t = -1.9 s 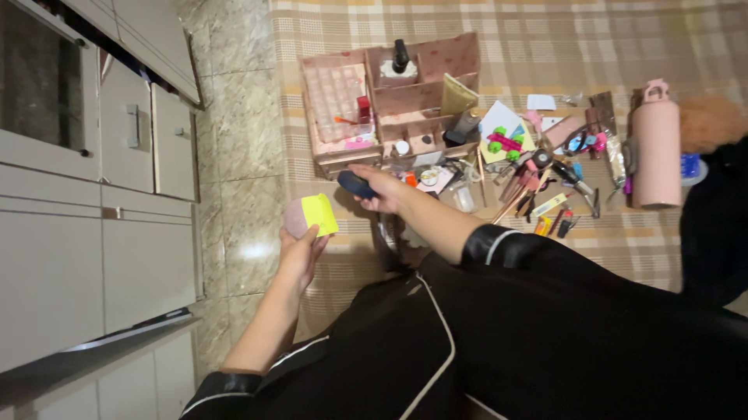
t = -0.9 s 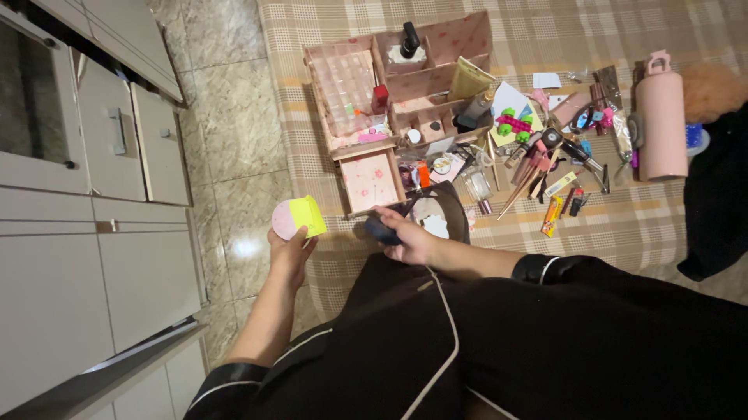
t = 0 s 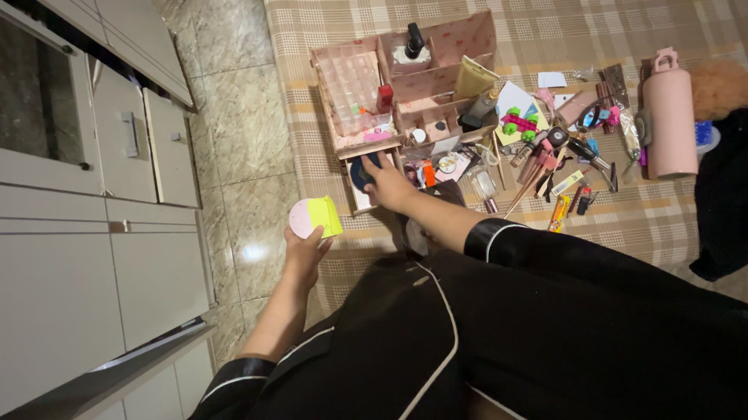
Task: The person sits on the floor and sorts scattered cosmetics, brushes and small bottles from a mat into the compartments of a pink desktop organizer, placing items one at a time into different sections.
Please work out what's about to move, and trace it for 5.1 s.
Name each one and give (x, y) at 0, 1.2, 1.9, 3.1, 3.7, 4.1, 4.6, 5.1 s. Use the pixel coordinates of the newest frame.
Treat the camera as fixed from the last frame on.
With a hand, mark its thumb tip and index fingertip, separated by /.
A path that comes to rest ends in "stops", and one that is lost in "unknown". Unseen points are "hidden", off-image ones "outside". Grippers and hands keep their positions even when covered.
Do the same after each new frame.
round pink and brown compact: (304, 218) (367, 175) hidden hidden hidden hidden hidden hidden
yellow sticky note pad: (325, 216) (366, 232) (373, 241) (364, 183) (362, 171) (362, 171) hidden hidden
small pink organizer drawer: (373, 187) (373, 187) (373, 187) (364, 183) (360, 179) (359, 170) (349, 165) (361, 161)
left hand: (320, 229)/(300, 218) (353, 237)/(353, 201) (360, 244)/(356, 229) (369, 216)/(341, 201) (349, 204)/(331, 188) (348, 195)/(319, 175) (334, 183)/(300, 170) (334, 215)/(301, 214)
right hand: (366, 188)/(364, 154) (372, 168)/(372, 170) (368, 162)/(363, 144) (371, 190)/(371, 186) (480, 174)/(487, 156) (513, 166)/(531, 135) (486, 165)/(482, 131) (534, 154)/(543, 134)

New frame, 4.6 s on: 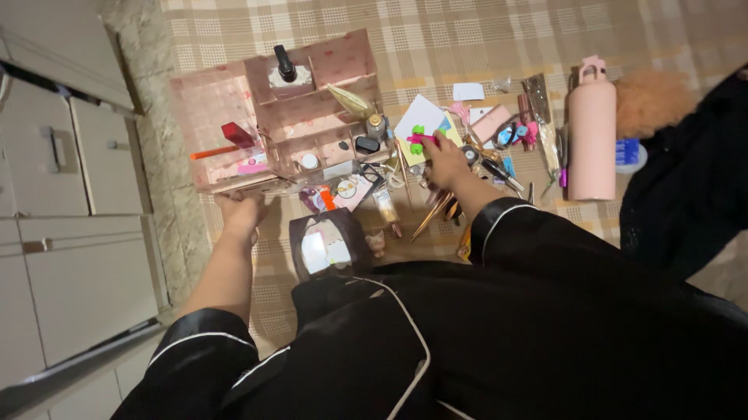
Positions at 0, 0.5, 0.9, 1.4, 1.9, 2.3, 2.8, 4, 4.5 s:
rose gold wristwatch: hidden hidden hidden (453, 152) (471, 136) (452, 136) (396, 137) (367, 136) (352, 143)
slim silver wristwatch: hidden hidden hidden hidden (466, 149) (443, 164) (454, 174) (391, 139) (366, 129)
left hand: (261, 195)/(228, 182) (264, 228)/(234, 225) (266, 233)/(239, 229) (278, 232)/(257, 225) (299, 217)/(287, 206) (363, 181)/(359, 167) (379, 143)/(391, 148) (347, 124)/(374, 123) (371, 150)/(361, 132)
right hand: (428, 172)/(423, 136) (480, 159)/(491, 138) (466, 168)/(475, 147) (451, 162)/(456, 148) (474, 133)/(472, 129) (459, 134)/(449, 131) (432, 129)/(416, 119) (401, 126)/(396, 84) (373, 127)/(372, 97)

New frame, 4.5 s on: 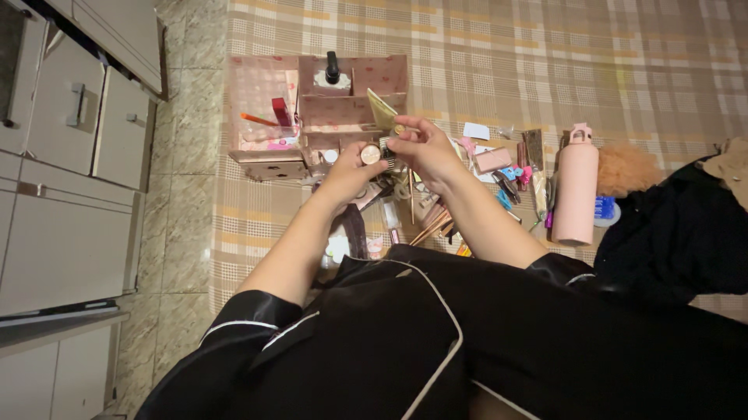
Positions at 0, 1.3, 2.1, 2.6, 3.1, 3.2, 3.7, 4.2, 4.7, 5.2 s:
rose gold wristwatch: (370, 155) (159, 167) (169, 165) (224, 158) (266, 137) (256, 134) (263, 142) (249, 138) stops
slim silver wristwatch: (387, 145) (254, 145) (270, 150) (263, 150) hidden hidden hidden hidden (272, 140) (272, 140)
left hand: (387, 163)/(380, 148) (192, 162)/(186, 163) (205, 162)/(197, 163) (248, 166)/(251, 158) (293, 160)/(288, 149) (288, 173)/(277, 150) (287, 185)/(283, 156) (280, 184)/(275, 146) (305, 220)/(316, 194) (322, 233)/(330, 209)
right hand: (394, 143)/(397, 119) (283, 153)/(269, 143) (298, 153)/(283, 145) (295, 155)/(283, 143) (300, 157)/(303, 146) (292, 154)/(298, 146) (305, 150)/(299, 145) (305, 159)/(283, 139) (467, 214)/(471, 199) (446, 237)/(462, 209)

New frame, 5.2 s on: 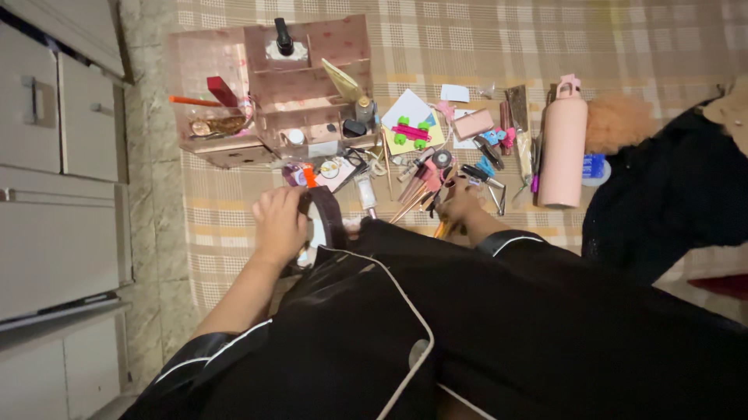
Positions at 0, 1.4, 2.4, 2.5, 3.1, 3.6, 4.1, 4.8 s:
small silver ring: hidden (391, 150) (378, 136) (378, 137) (359, 130) hidden hidden hidden
left hand: (299, 215)/(305, 191) (385, 153)/(386, 146) (370, 145)/(370, 135) (371, 146)/(370, 136) (322, 207)/(318, 198) (304, 221)/(300, 213) (304, 221)/(301, 213) (309, 211)/(306, 201)
right hand: (434, 206)/(451, 175) (394, 161)/(394, 143) (394, 142)/(384, 130) (390, 147)/(383, 130) (363, 136)/(357, 124) (322, 139)/(323, 133) (332, 147)/(315, 136) (472, 225)/(490, 226)

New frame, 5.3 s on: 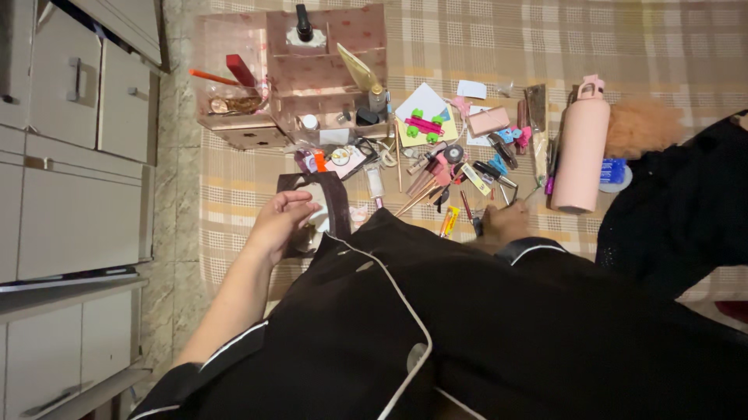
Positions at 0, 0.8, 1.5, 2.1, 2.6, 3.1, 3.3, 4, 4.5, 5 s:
silver nail clipper: (513, 195) (462, 190) (306, 115) (262, 70) (264, 71) hidden hidden hidden hidden hidden
left hand: (311, 206)/(308, 197) (324, 205)/(323, 195) (285, 196)/(283, 187) (262, 184)/(260, 176) (250, 183)/(252, 175) (251, 182)/(254, 174) (261, 182)/(262, 174) (295, 209)/(294, 200) (334, 216)/(332, 207) (351, 216)/(350, 207)
right hand: (486, 208)/(515, 205) (461, 182)/(453, 175) (337, 121)/(330, 112) (298, 90)/(295, 85) (311, 86)/(325, 82) (341, 108)/(346, 106) (402, 174)/(406, 170) (419, 245)/(414, 225) (463, 239)/(477, 206) (442, 226)/(464, 206)

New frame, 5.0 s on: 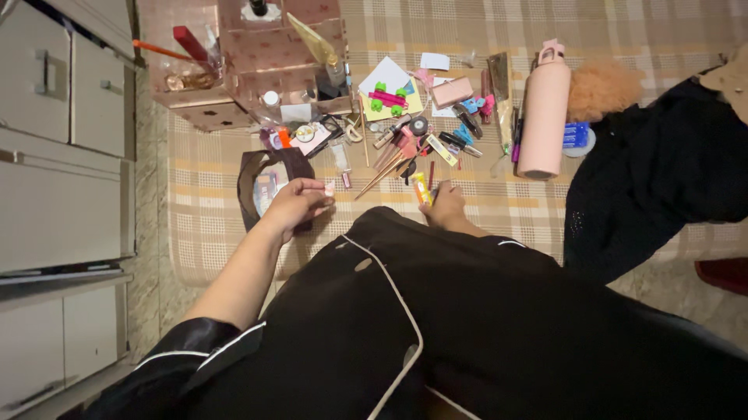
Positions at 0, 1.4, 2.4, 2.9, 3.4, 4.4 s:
yellow and orange packet: (422, 190) (353, 140) (347, 183) (351, 179) (346, 189) (351, 188)
small black cosmetic tube: (435, 194) (396, 149) (394, 189) (372, 137) (309, 88) hidden
left hand: (324, 195)/(322, 186) (361, 144)/(366, 138) (353, 192)/(353, 186) (357, 192)/(356, 183) (357, 203)/(356, 197) (359, 204)/(361, 196)
right hand: (420, 205)/(441, 185) (406, 149)/(396, 148) (391, 187)/(390, 187) (377, 146)/(376, 142) (324, 97)/(314, 94) (466, 189)/(484, 175)

